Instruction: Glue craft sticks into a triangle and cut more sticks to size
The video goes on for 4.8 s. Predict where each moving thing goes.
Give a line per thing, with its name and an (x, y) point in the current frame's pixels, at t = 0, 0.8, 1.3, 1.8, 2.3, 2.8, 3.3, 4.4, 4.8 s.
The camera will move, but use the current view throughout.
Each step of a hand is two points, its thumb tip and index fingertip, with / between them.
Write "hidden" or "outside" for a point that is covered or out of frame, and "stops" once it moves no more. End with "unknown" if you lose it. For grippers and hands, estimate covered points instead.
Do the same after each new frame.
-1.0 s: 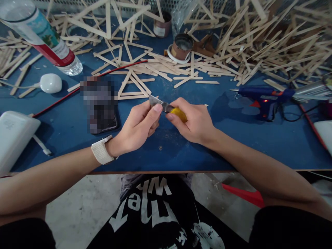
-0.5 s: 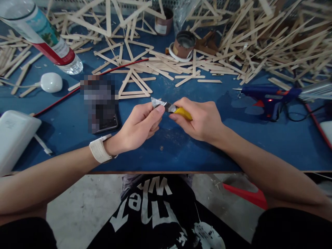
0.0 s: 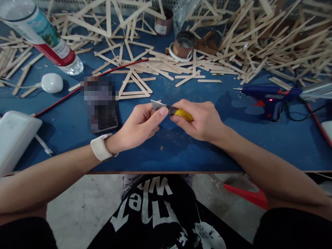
yellow utility knife: (177, 112) (179, 114) (186, 106) (193, 91) (203, 103) (204, 104) (218, 93) (188, 120) (192, 115)
craft stick with angled tip: (157, 103) (157, 108) (157, 116) (169, 116) (185, 171) (186, 167) (164, 107) (164, 115) (169, 116)
craft stick with angled tip: (195, 112) (195, 112) (195, 112) (195, 112) (195, 112) (191, 109) (186, 104) (171, 117) (174, 117)
left hand: (180, 110)/(153, 122) (186, 113)/(141, 129) (187, 116)/(144, 130) (162, 120)/(167, 127) (177, 167)/(177, 165) (179, 160)/(180, 160) (164, 109)/(170, 112) (183, 118)/(168, 124) (184, 120)/(167, 132)
right hand: (169, 118)/(170, 114) (171, 121)/(168, 113) (176, 112)/(173, 104) (183, 98)/(189, 90) (193, 111)/(203, 109) (199, 109)/(195, 103) (194, 99)/(206, 100) (167, 126)/(180, 117) (171, 121)/(173, 119)

